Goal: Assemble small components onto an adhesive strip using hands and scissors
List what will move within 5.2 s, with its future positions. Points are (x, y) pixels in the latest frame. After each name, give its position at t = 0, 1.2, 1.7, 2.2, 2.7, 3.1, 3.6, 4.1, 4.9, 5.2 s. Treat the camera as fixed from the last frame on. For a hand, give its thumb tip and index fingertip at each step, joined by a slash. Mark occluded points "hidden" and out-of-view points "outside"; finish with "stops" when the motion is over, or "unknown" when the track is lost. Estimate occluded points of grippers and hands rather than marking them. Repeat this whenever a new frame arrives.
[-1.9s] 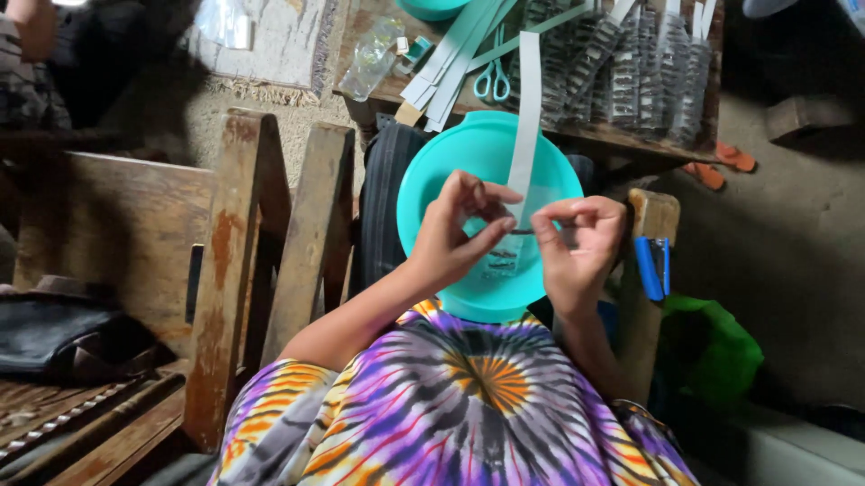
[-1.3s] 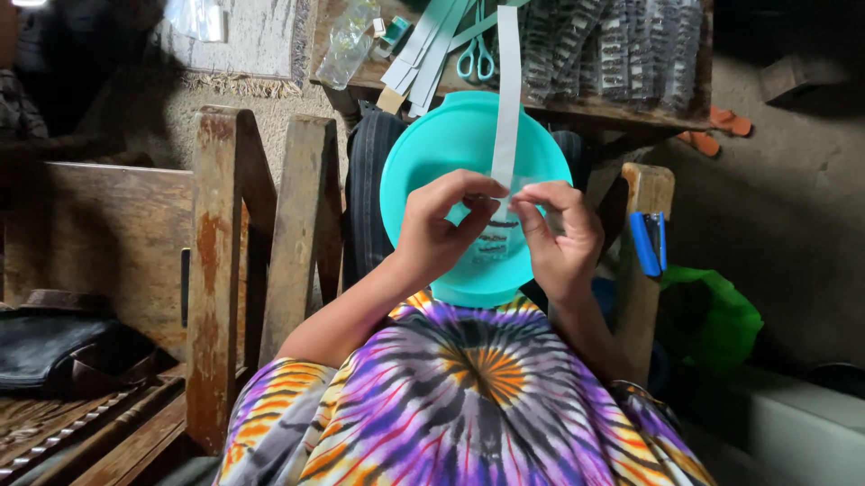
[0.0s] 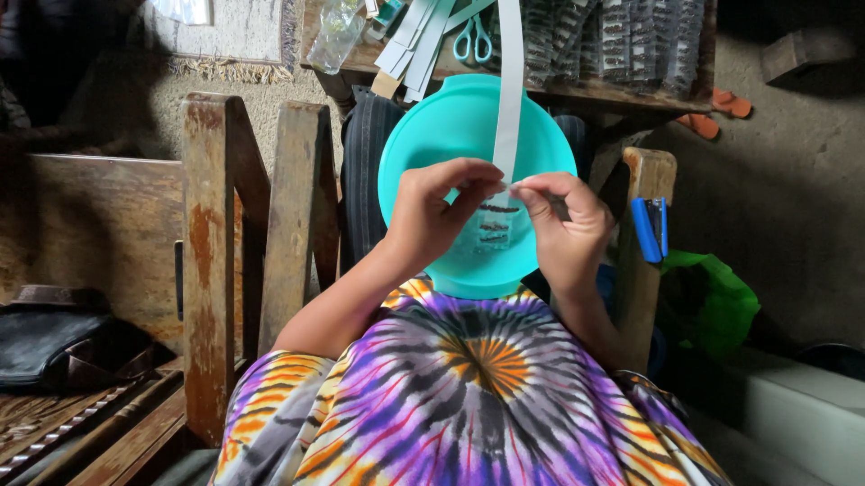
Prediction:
small clear packet with dark contents: (503, 197) (504, 205) (507, 212) (511, 209) (493, 217) (503, 212) (494, 209) stops
left hand: (494, 179)/(503, 176) (481, 188)/(490, 192) (494, 201)/(501, 206) (503, 207)/(510, 199) (455, 190)/(458, 192) (486, 214)/(509, 203) (480, 197)/(493, 191) (485, 198)/(491, 184) (486, 196)/(494, 190) (488, 196)/(496, 196)
right hand: (519, 185)/(525, 189) (541, 188)/(533, 194) (517, 204)/(518, 202) (509, 198)/(514, 204) (518, 200)/(517, 207) (521, 197)/(525, 198) (512, 197)/(516, 179) (504, 196)/(507, 186) (505, 192)/(507, 192) (504, 196)/(503, 196)

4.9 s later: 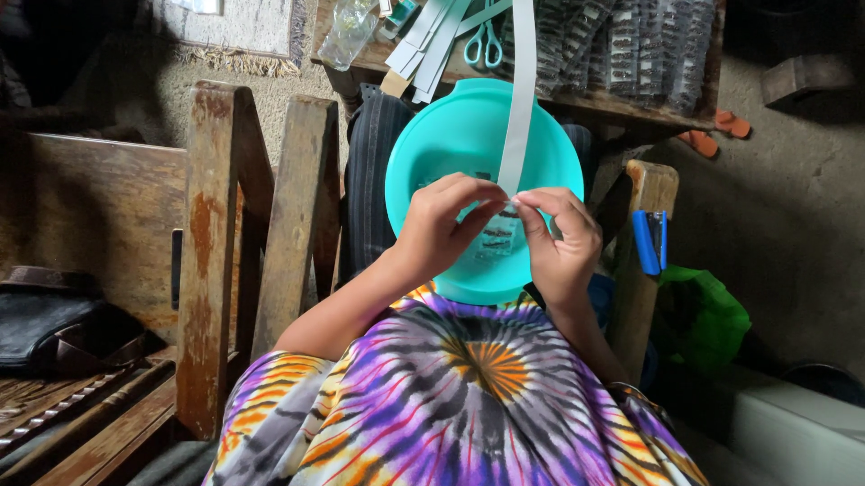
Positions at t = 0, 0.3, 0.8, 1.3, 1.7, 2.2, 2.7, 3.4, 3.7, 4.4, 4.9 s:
long white paper strip with attached packets: (520, 115) (520, 115) (520, 115) (520, 115) (520, 115) (520, 115) (520, 115) (522, 134) (550, 150) (557, 140) (557, 137)
small clear packet with dark contents: (510, 209) (508, 211) (516, 217) (516, 210) (514, 209) (509, 210) (597, 190) (562, 205) (545, 207) (531, 213) (525, 213)
left hand: (497, 202)/(506, 197) (499, 203)/(507, 202) (501, 209)/(506, 214) (495, 200)/(502, 208) (505, 205)/(511, 199) (498, 198)/(490, 204) (491, 191)/(503, 164) (495, 200)/(514, 193) (500, 188)/(540, 175) (488, 186)/(545, 180) (488, 186)/(541, 184)
right hand: (517, 200)/(519, 199) (515, 203)/(514, 203) (531, 204)/(530, 209) (527, 207)/(529, 189) (519, 197)/(517, 198) (526, 200)/(524, 203) (625, 186)/(623, 192) (584, 198)/(583, 200) (569, 193)/(566, 196) (549, 190)/(550, 194) (541, 192)/(546, 195)

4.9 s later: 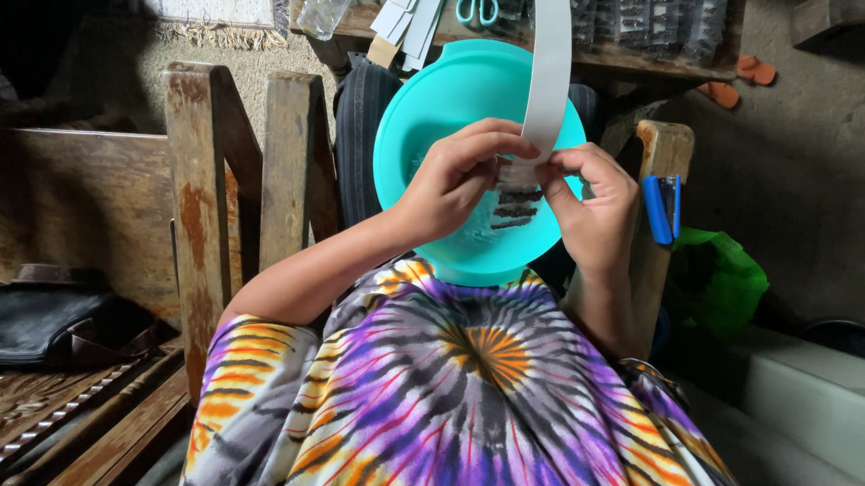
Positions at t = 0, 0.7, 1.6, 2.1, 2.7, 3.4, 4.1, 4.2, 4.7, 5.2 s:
long white paper strip with attached packets: (546, 103) (547, 101) (534, 104) (530, 97) (531, 92) (536, 98) (539, 96) (539, 84) (498, 68) (547, 91)
small clear packet with dark contents: (520, 186) (520, 184) (513, 182) (517, 175) (513, 176) (502, 184) (492, 180) (491, 176) (488, 160) (511, 177)
blue stapler: (661, 208) (661, 208) (661, 208) (673, 197) (612, 170) (531, 190) (524, 195) (525, 198) (661, 190) hidden
left hand: (478, 159)/(536, 155) (496, 161)/(537, 133) (504, 167)/(507, 163) (510, 158)/(499, 165) (499, 169)/(507, 160) (496, 173)/(505, 167) (533, 190)/(524, 160) (516, 168)/(508, 160) (492, 130)/(493, 122) (525, 156)/(517, 146)
right hand: (538, 162)/(544, 166) (536, 164)/(544, 169) (532, 162)/(542, 165) (648, 176)/(705, 165) (584, 185)/(604, 130) (507, 200)/(541, 180) (490, 192)/(519, 181) (489, 209)/(523, 174) (639, 176)/(677, 175) (643, 162)/(642, 128)

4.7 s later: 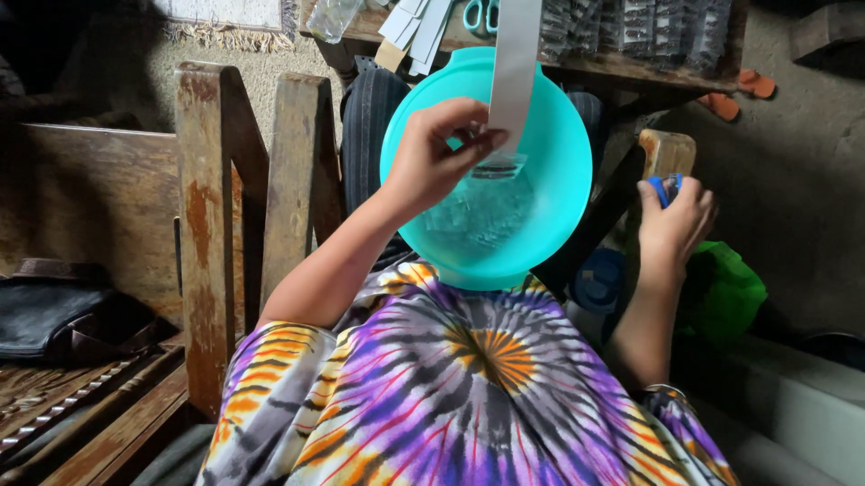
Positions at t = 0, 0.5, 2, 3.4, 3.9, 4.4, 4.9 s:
long white paper strip with attached packets: (514, 74) (559, 97) (567, 121) (577, 117) stops
small clear packet with dark contents: (499, 163) (520, 181) (515, 202) stops
small clear packet with dark contents: hidden hidden (497, 169) (515, 156) (524, 147) stops
left hand: (503, 134)/(505, 126) (534, 161)/(527, 150) (486, 171)/(469, 173) (509, 173)/(522, 119) (516, 164)/(525, 103) (519, 159)/(520, 109) (515, 156)/(510, 106)
right hand: (643, 184)/(680, 184) (649, 169)/(647, 136) (546, 158)/(548, 123) (517, 159)/(520, 164) (527, 158)/(532, 165) (519, 155)/(528, 163) (549, 138)/(580, 157)

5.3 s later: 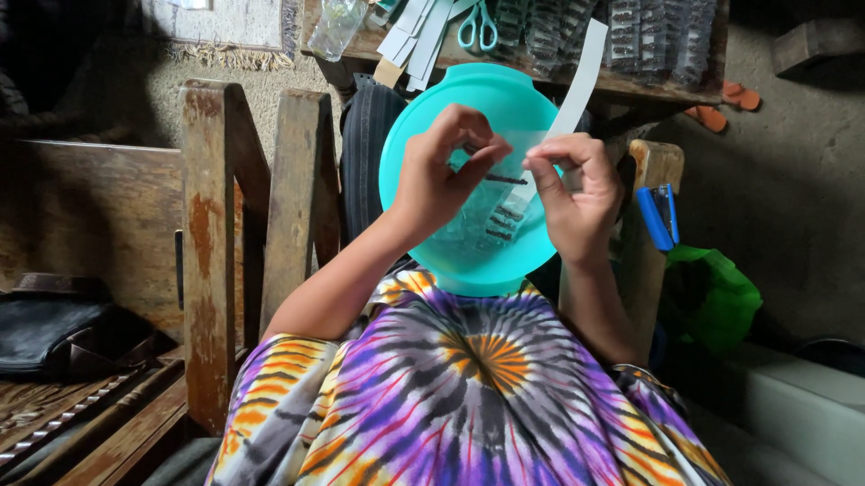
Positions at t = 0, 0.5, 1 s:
left hand: (505, 147)/(489, 136) (505, 147)/(515, 141) (501, 144)/(512, 139)

